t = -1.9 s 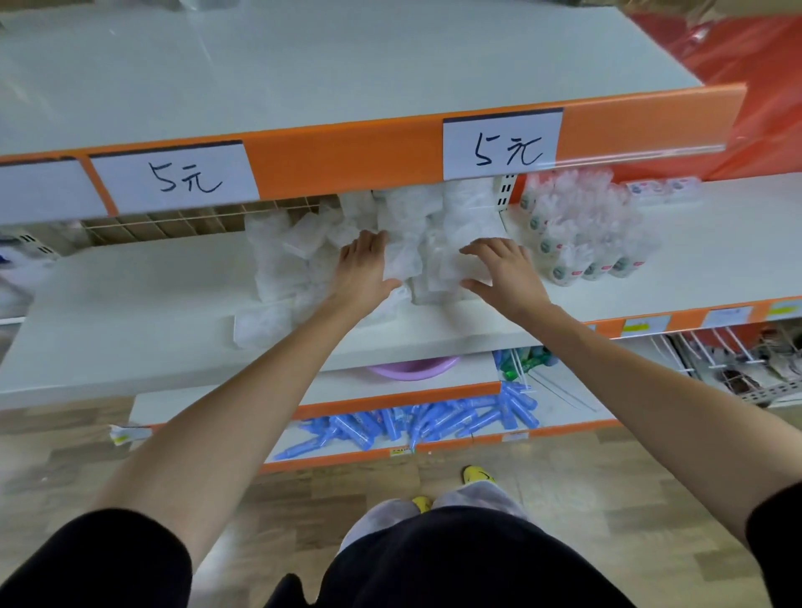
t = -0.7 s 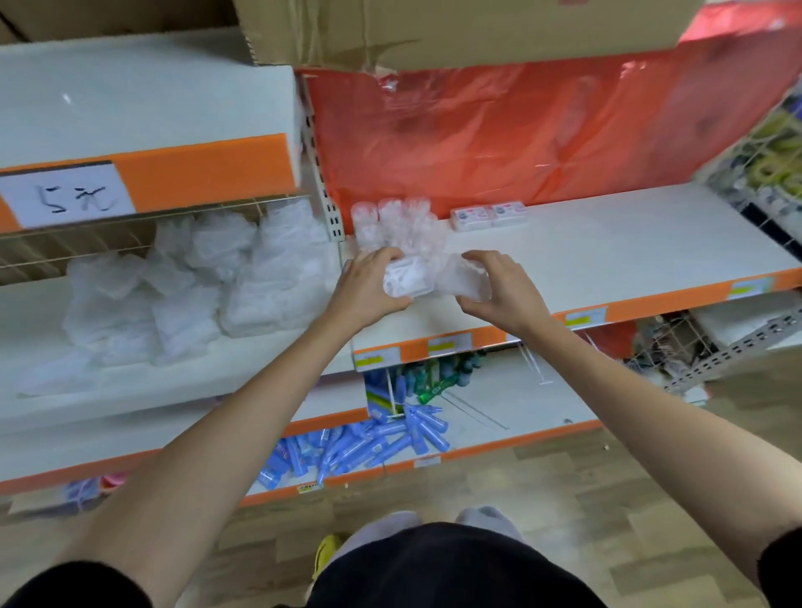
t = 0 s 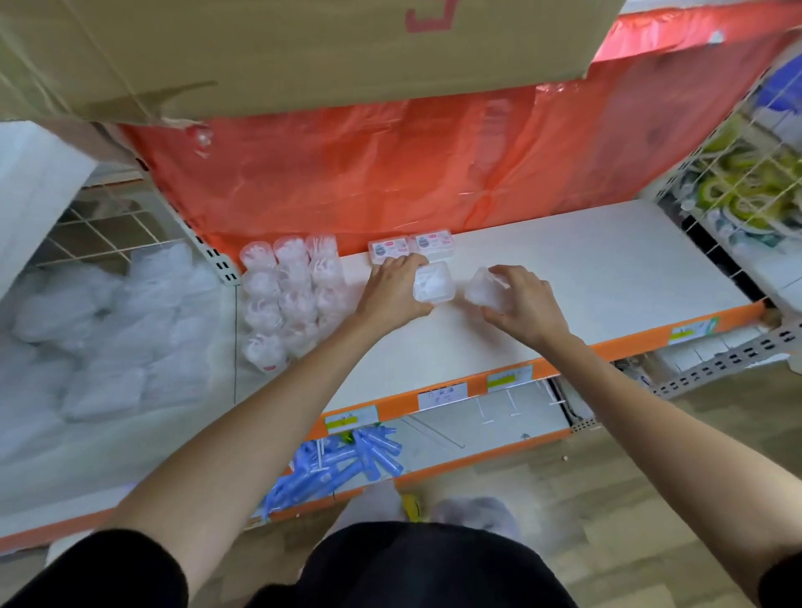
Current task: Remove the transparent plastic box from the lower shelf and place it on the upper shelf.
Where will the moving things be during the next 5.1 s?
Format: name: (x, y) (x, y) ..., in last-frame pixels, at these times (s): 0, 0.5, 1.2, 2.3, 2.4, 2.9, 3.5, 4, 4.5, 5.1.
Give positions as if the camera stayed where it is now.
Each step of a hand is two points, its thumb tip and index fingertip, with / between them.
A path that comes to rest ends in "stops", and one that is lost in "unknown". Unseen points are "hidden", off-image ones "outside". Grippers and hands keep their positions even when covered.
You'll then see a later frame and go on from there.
clear plastic floss pick box: (432, 283) (471, 279) (480, 276) (472, 282) (474, 289) (481, 282) (482, 288) (481, 248) (482, 235) (479, 232)
clear plastic floss pick box: (489, 290) (533, 267) (553, 269) stops
left hand: (431, 305)/(422, 263) (476, 304)/(462, 271) (482, 296)/(462, 262) (449, 282)/(446, 268) (452, 281)/(453, 265) (469, 291)/(457, 287) (454, 286)/(452, 277) (461, 310)/(436, 293) stops
right hand: (484, 310)/(494, 271) (531, 284)/(534, 250) (490, 255)/(489, 248) (493, 268)/(484, 262) (484, 271)/(478, 272) (483, 290)/(480, 280) (484, 304)/(476, 277) (487, 262)/(483, 244) (479, 274)/(475, 249) (478, 269)/(472, 244)

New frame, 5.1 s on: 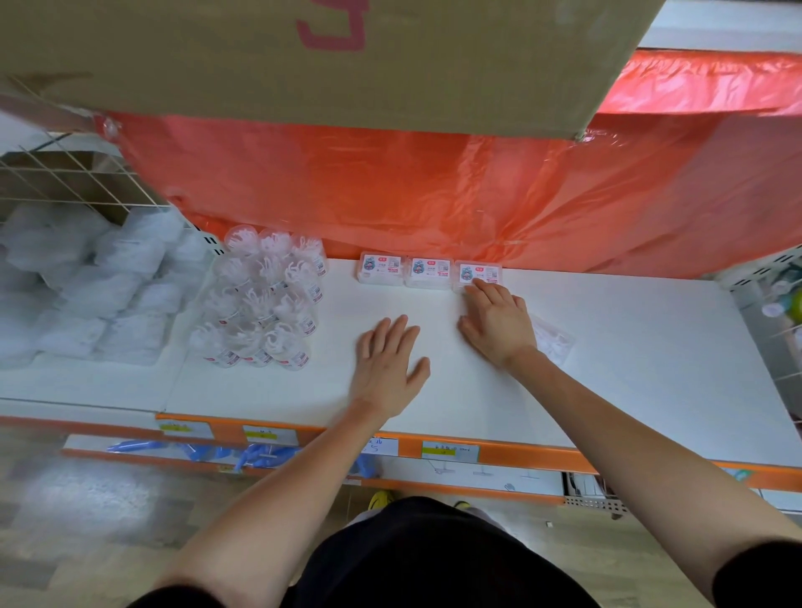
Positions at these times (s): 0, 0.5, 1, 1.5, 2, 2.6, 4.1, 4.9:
clear plastic floss pick box: (551, 341) (534, 341) (517, 342) (459, 362) (455, 358) (449, 372) (514, 343) (536, 287)
left hand: (422, 358)/(411, 329) (422, 359)/(412, 329) (413, 353)/(413, 332) (438, 356)/(439, 356) (418, 337)/(433, 348) (427, 368)/(432, 343) (434, 369)/(439, 348) (454, 369)/(446, 342)
right hand: (465, 316)/(471, 285) (499, 335)/(514, 305) (505, 361)/(536, 321) (449, 381)/(468, 330) (474, 370)/(477, 347) (476, 359)/(472, 348) (514, 362)/(532, 326) (511, 325)/(525, 297)

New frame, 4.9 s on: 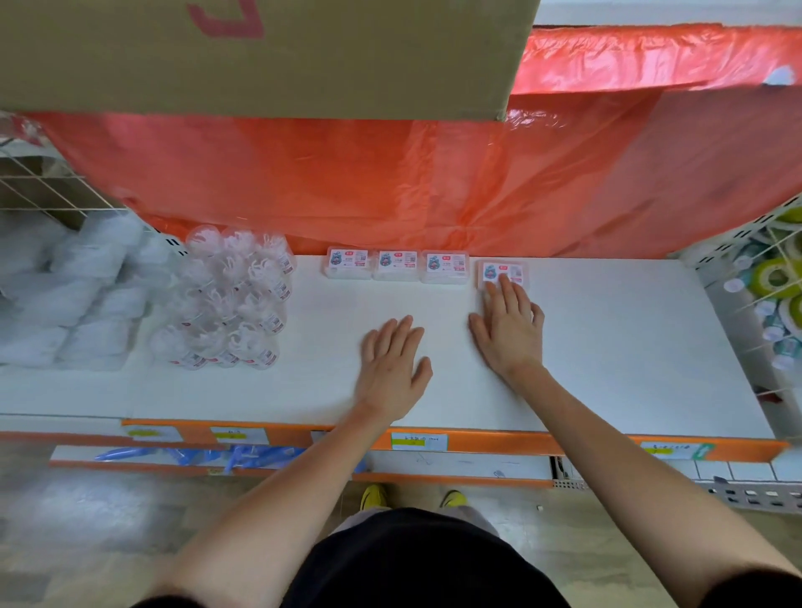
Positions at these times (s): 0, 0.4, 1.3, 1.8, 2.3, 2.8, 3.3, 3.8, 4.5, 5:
clear plastic floss pick box: hidden hidden hidden hidden hidden hidden hidden outside outside (10, 369)
clear plastic floss pick box: hidden hidden hidden hidden hidden hidden hidden (2, 333) outside outside
left hand: (422, 359)/(416, 333) (423, 358)/(415, 332) (424, 359)/(415, 334) (390, 357)/(381, 312) (56, 442)/(57, 399) outside outside outside outside outside
right hand: (479, 313)/(492, 285) (472, 305)/(485, 276) (473, 309)/(484, 279) (431, 346)/(439, 311) (149, 399)/(150, 353) outside/(8, 317) (5, 355)/(22, 305) (6, 365)/(7, 335) outside (69, 402)/(80, 366)

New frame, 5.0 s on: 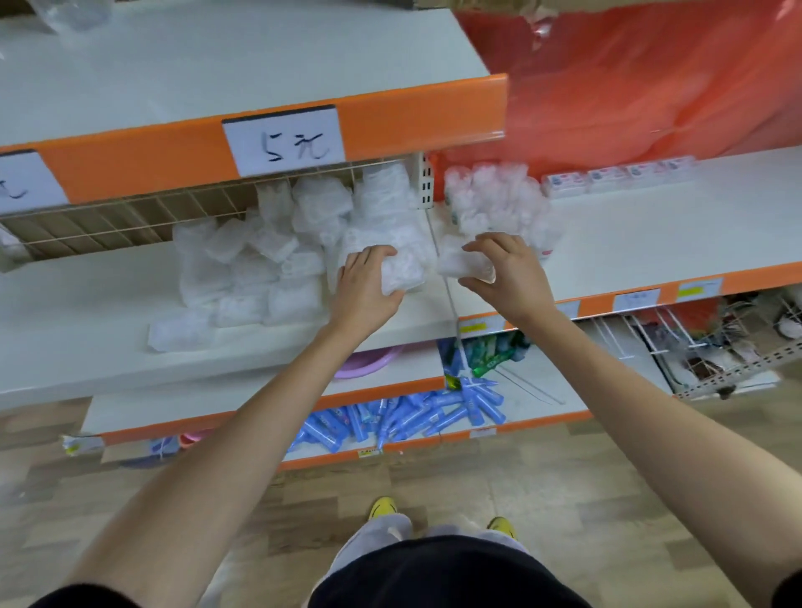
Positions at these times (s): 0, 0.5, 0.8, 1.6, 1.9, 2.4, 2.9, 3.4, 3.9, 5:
clear plastic floss pick box: (402, 270) (545, 254) (608, 222) (658, 206) (676, 211) (676, 205) (679, 205) (679, 201) (671, 201) (691, 198)
clear plastic floss pick box: (465, 262) (606, 249) (669, 229) (723, 198) (745, 196) (790, 177) stops
left hand: (400, 289)/(393, 253) (547, 272)/(535, 236) (607, 243)/(601, 206) (666, 221)/(645, 193) (685, 225)/(661, 197) (687, 218)/(664, 188) (696, 217)/(671, 184) (662, 188)/(663, 212) (664, 201)/(645, 198) (676, 189)/(673, 189)
right hand: (465, 282)/(469, 252) (605, 268)/(609, 237) (660, 251)/(668, 223) (720, 219)/(720, 198) (742, 217)/(738, 197) (744, 181)/(727, 177) (699, 194)/(684, 202) (705, 209)/(703, 190) (701, 201)/(696, 188) (708, 210)/(696, 180)

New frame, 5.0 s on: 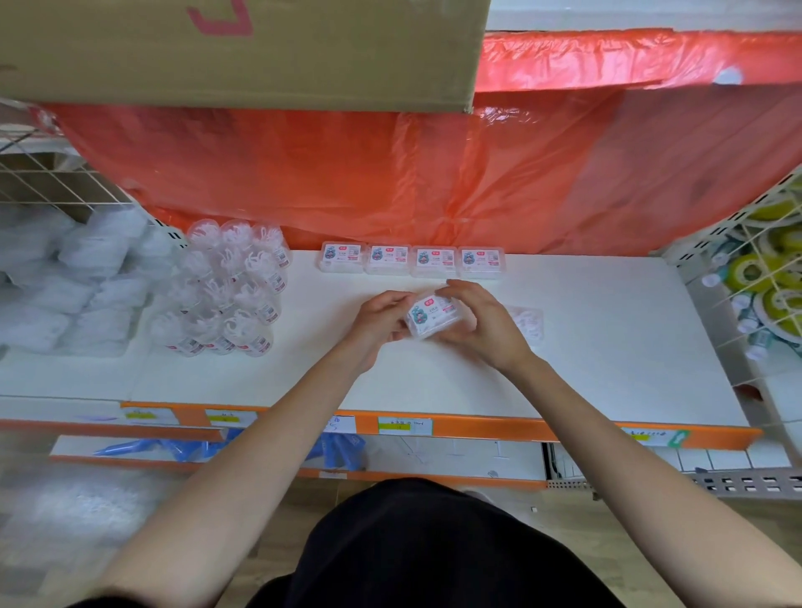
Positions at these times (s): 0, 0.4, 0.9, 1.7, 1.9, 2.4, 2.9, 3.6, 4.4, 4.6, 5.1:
clear plastic floss pick box: (432, 313) (485, 287) (536, 269) (530, 264) stops
clear plastic floss pick box: (525, 326) (525, 326) (525, 326) (525, 326) (525, 326) (525, 326) (499, 317) (430, 325) (408, 338) (410, 347) (417, 339)
left hand: (412, 300)/(418, 298) (441, 302)/(432, 281) (463, 325)/(448, 299) (462, 327)/(447, 304) (461, 328)/(447, 305) (461, 327)/(447, 304) (443, 304)/(445, 311) (404, 301)/(414, 317) (394, 331)/(393, 317) (397, 333)/(401, 316) (403, 336)/(401, 329)
right hand: (434, 336)/(439, 294) (481, 304)/(498, 272) (532, 281)/(553, 261) (548, 291)/(545, 268) (550, 293)/(546, 268) (544, 300)/(542, 291) (491, 339)/(505, 301) (452, 322)/(450, 308) (446, 330)/(434, 314) (429, 328)/(420, 325) (427, 348)/(439, 327)

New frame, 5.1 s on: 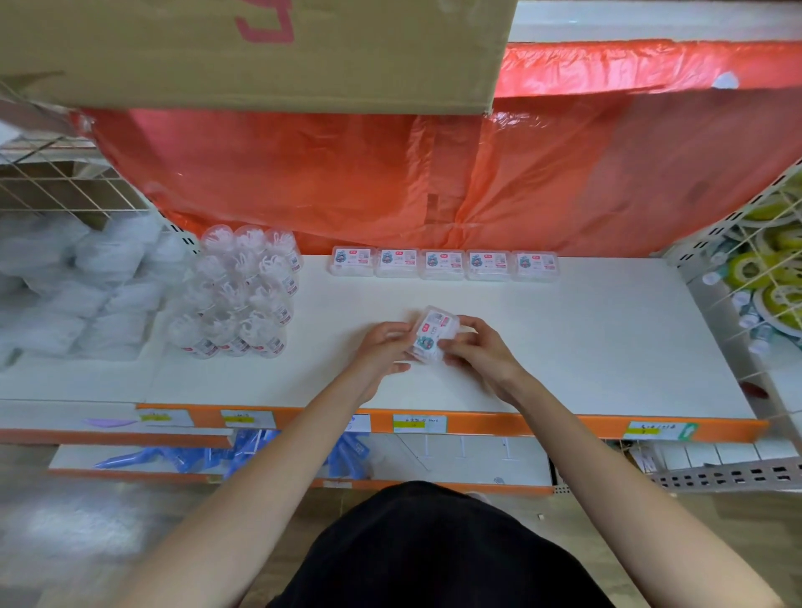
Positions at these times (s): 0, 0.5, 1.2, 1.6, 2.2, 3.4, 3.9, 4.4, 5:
clear plastic floss pick box: (432, 336) (436, 348) (544, 314) (557, 309) (588, 266) (584, 262) (582, 264) (582, 264) hidden
left hand: (417, 335)/(414, 329) (414, 333)/(425, 329) (479, 336)/(476, 310) (495, 331)/(488, 305) (499, 331)/(487, 309) (498, 332)/(486, 310) (480, 329)/(464, 295) (307, 343)/(295, 308) (26, 455)/(1, 418)
right hand: (440, 346)/(450, 327) (436, 367)/(441, 329) (544, 331)/(558, 305) (542, 338)/(549, 313) (562, 294)/(584, 266) (561, 294)/(581, 266) (523, 310)/(537, 277) (360, 335)/(368, 295) (91, 416)/(96, 368)

